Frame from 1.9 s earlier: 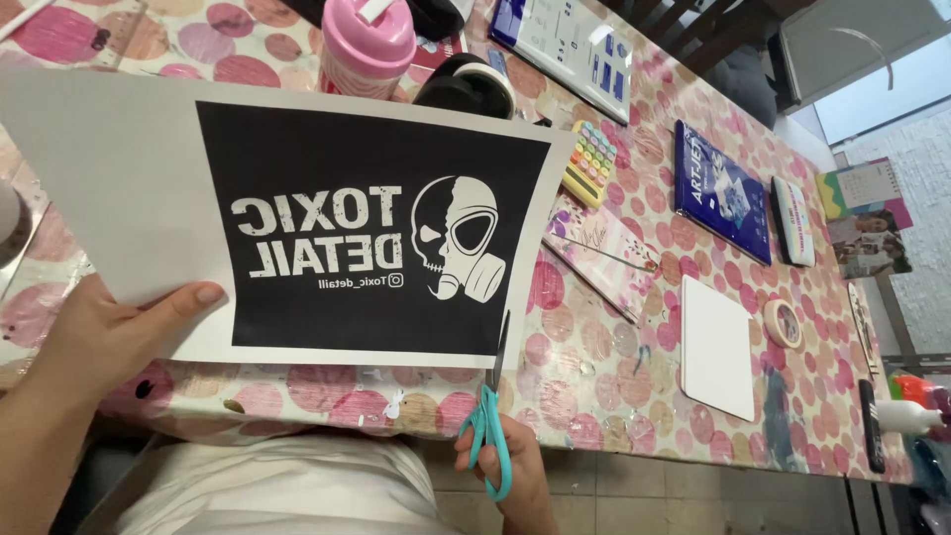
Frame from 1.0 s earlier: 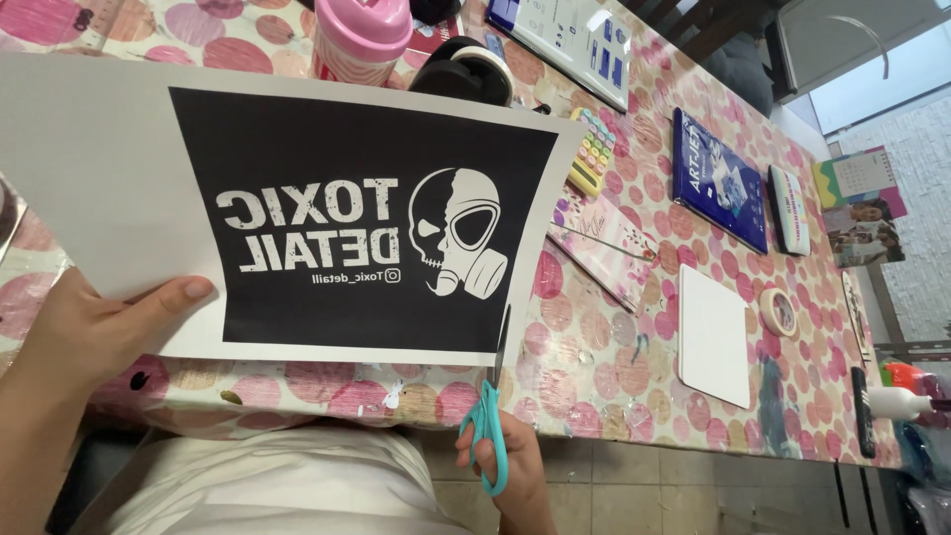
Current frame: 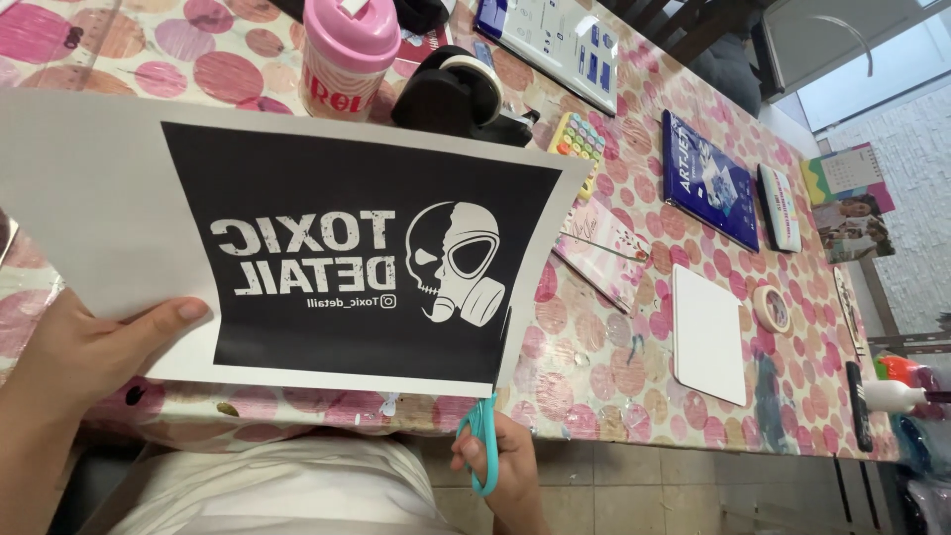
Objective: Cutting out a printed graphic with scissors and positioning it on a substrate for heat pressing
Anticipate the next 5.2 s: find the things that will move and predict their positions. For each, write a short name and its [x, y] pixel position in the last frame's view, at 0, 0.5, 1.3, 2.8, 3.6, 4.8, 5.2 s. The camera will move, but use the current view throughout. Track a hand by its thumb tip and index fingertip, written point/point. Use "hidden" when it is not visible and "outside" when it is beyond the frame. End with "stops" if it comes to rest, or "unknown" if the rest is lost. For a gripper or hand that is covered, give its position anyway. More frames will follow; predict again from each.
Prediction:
printed Toxic Detail graphic sheet: [351, 256] [351, 255] [364, 281] [368, 306] [377, 316] [381, 330] [384, 316]
turquoise-handled scissors: [487, 407] [486, 414] [494, 411] [503, 407] [506, 408] [518, 393] [520, 384]
left hand: [197, 304]/[193, 277] [198, 302]/[188, 264] [205, 317]/[187, 334] [213, 331]/[210, 333] [215, 338]/[230, 316] [219, 343]/[233, 333] [226, 331]/[233, 326]
right hand: [465, 436]/[457, 450] [461, 433]/[461, 450] [460, 425]/[455, 429] [472, 414]/[461, 408] [468, 406]/[463, 396] [481, 389]/[477, 387] [494, 384]/[484, 377]

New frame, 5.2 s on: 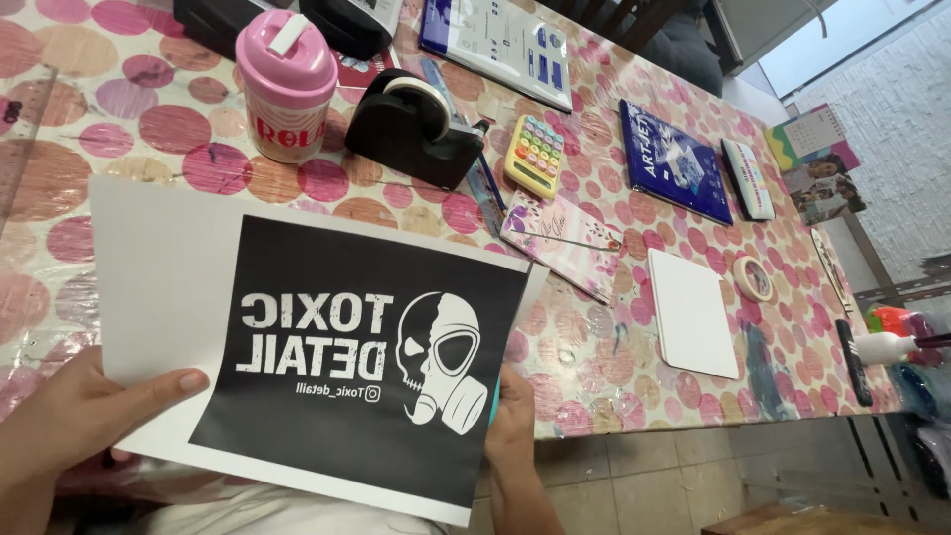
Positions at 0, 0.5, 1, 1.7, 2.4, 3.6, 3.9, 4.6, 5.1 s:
printed Toxic Detail graphic sheet: [357, 340] [379, 306] [369, 277] [330, 220] [291, 217] [304, 224] [309, 223] [308, 228] [319, 246]
turquoise-handled scissors: [496, 389] [603, 244] [549, 194] [526, 274] [453, 403] stops
left hand: [194, 378]/[204, 372] [248, 332]/[258, 342] [108, 279]/[248, 253] [276, 303]/[275, 309] [219, 287]/[232, 285] [227, 294]/[233, 301] [230, 295]/[229, 301] [232, 296]/[236, 297] [242, 310]/[245, 322]
right hand: [472, 392]/[460, 387] [554, 262]/[560, 262] [489, 226]/[507, 214] [495, 306]/[492, 288] [451, 453]/[433, 456] [446, 451]/[437, 458] [442, 450]/[438, 460] [435, 446]/[440, 461] [436, 444]/[439, 458]

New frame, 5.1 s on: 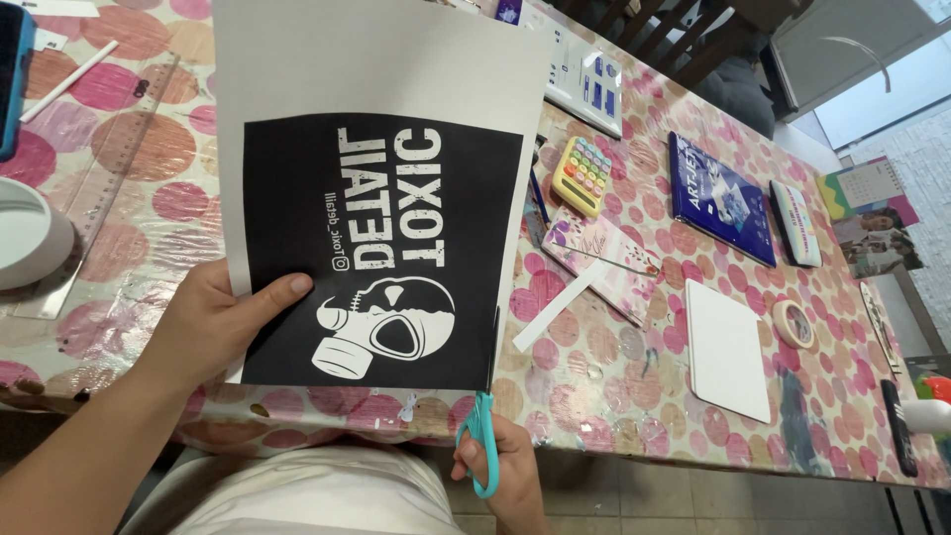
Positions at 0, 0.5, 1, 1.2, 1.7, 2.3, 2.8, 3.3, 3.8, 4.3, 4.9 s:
printed Toxic Detail graphic sheet: [377, 235] [379, 233] [387, 253] [387, 253] [395, 273] [395, 274] [402, 289] [406, 308] [407, 309] [410, 326] [415, 341]
turquoise-handled scissors: [483, 404] [484, 404] [493, 405] [493, 405] [500, 405] [500, 411] [508, 402] [515, 398] [514, 403] [527, 393] [536, 392]
left hand: [301, 284]/[302, 296] [301, 284]/[309, 286] [308, 305]/[316, 309] [309, 304]/[318, 306] [315, 319]/[326, 320] [315, 320]/[327, 324] [319, 333]/[328, 347] [322, 348]/[333, 363] [324, 347]/[326, 365] [324, 360]/[329, 378] [329, 371]/[335, 387]
right hand: [460, 440]/[460, 456] [459, 440]/[463, 458] [463, 436]/[466, 452] [462, 435]/[466, 453] [463, 429]/[459, 429] [469, 433]/[466, 439] [472, 422]/[464, 422] [473, 421]/[476, 433] [475, 416]/[473, 423] [488, 411]/[474, 402] [497, 410]/[481, 398]

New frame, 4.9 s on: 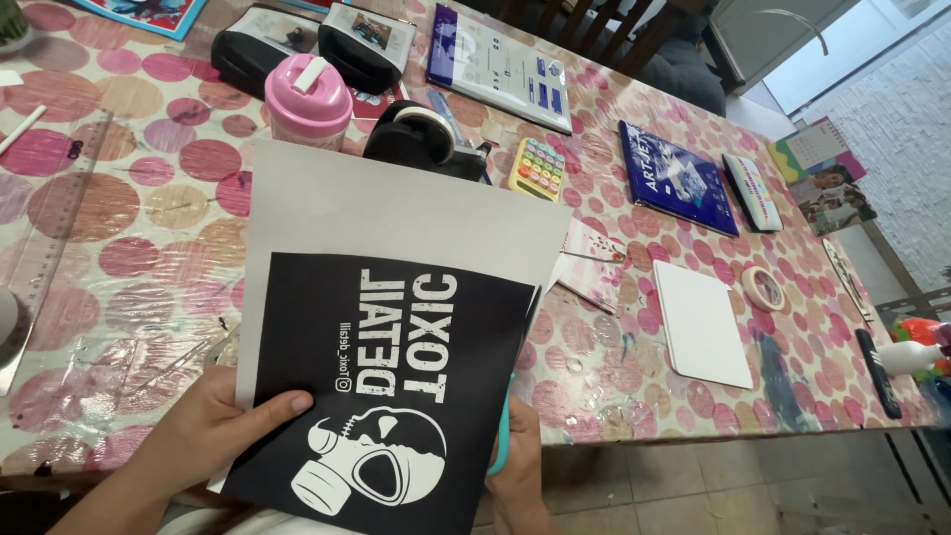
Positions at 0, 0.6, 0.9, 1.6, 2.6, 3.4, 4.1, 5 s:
printed Toxic Detail graphic sheet: [386, 360] [387, 356] [392, 363] [385, 331] [394, 303] [330, 265] [323, 268] [321, 277]
turquoise-handled scissors: [508, 392] [506, 407] [517, 383] [638, 339] [580, 265] [534, 364] [463, 415] [465, 423]
left hand: [302, 402]/[311, 417] [301, 400]/[312, 412] [306, 404]/[299, 425] [297, 360]/[301, 372] [271, 338]/[294, 289] [247, 324]/[254, 272] [241, 336]/[241, 273] [239, 348]/[241, 284]
right hand: [472, 416]/[457, 406] [465, 416]/[464, 414] [469, 407]/[467, 404] [598, 364]/[580, 354] [514, 287]/[555, 263] [508, 402]/[496, 394] [464, 462]/[443, 471] [465, 476]/[444, 481]

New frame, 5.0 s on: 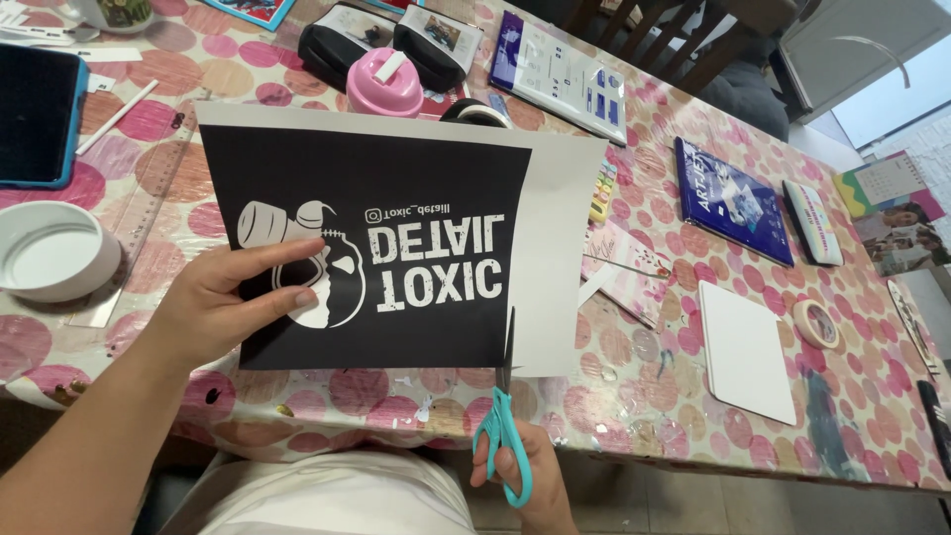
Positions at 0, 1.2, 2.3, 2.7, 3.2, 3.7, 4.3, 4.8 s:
printed Toxic Detail graphic sheet: [386, 247] [383, 248] [390, 270] [388, 269] [396, 289] [396, 298] [396, 304] [398, 315]
turquoise-handled scissors: [502, 404] [500, 403] [504, 405] [503, 404] [512, 403] [512, 402] [516, 401] [522, 394]
left hand: [308, 302]/[317, 244] [304, 303]/[310, 244] [308, 324]/[317, 264] [308, 321]/[316, 263] [311, 338]/[325, 279] [312, 345]/[324, 286] [314, 348]/[328, 291] [316, 355]/[334, 300]
right hand: [499, 453]/[475, 458] [485, 448]/[475, 460] [481, 437]/[479, 456] [476, 438]/[483, 457] [483, 435]/[484, 449] [478, 430]/[482, 448] [475, 426]/[474, 438] [486, 443]/[475, 426]

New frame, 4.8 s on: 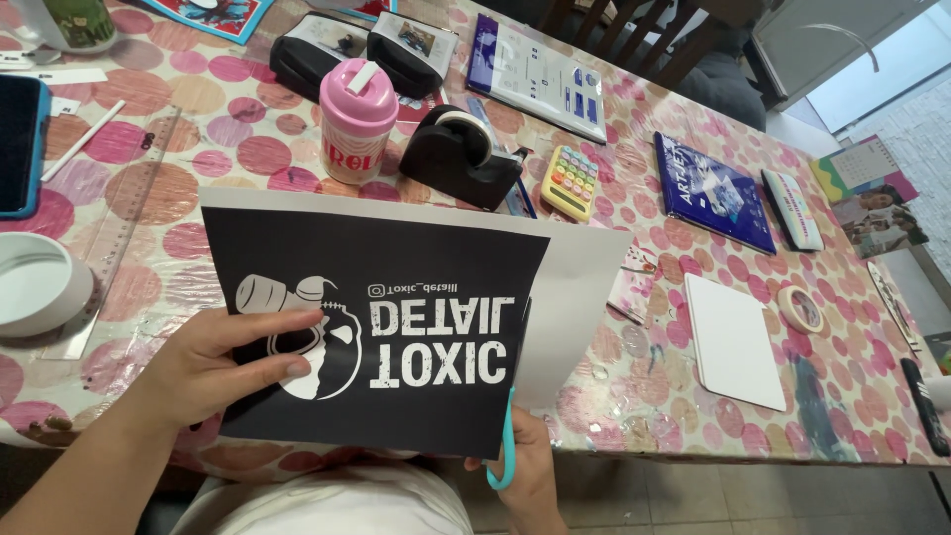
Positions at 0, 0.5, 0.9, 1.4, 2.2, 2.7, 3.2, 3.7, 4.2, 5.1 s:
printed Toxic Detail graphic sheet: [380, 327] [383, 341] [382, 339] [384, 352] [386, 361] [394, 360] [403, 346] [419, 299] [418, 303] [337, 208]
turquoise-handled scissors: [511, 398] [516, 396] [515, 396] [520, 392] [525, 383] [534, 376] [537, 366] [594, 256] [597, 243] [495, 391]
wide white paper offcut: [572, 315] [576, 324] [574, 322] [579, 336] [580, 339] [586, 330] [588, 310] [556, 329] stops
left hand: [298, 373]/[313, 315] [301, 381]/[320, 326] [299, 379]/[318, 323] [304, 387]/[326, 335] [305, 393]/[331, 344] [311, 394]/[337, 345] [326, 377]/[352, 330] [355, 326]/[380, 283] [178, 290]/[281, 182] [286, 304]/[294, 244]
right hand: [477, 450]/[465, 434] [477, 431]/[472, 432] [474, 422]/[465, 414] [480, 423]/[465, 405] [483, 415]/[471, 402] [491, 405]/[473, 388] [500, 393]/[487, 374] [569, 275]/[554, 283] [517, 272]/[558, 232] [490, 438]/[465, 436]

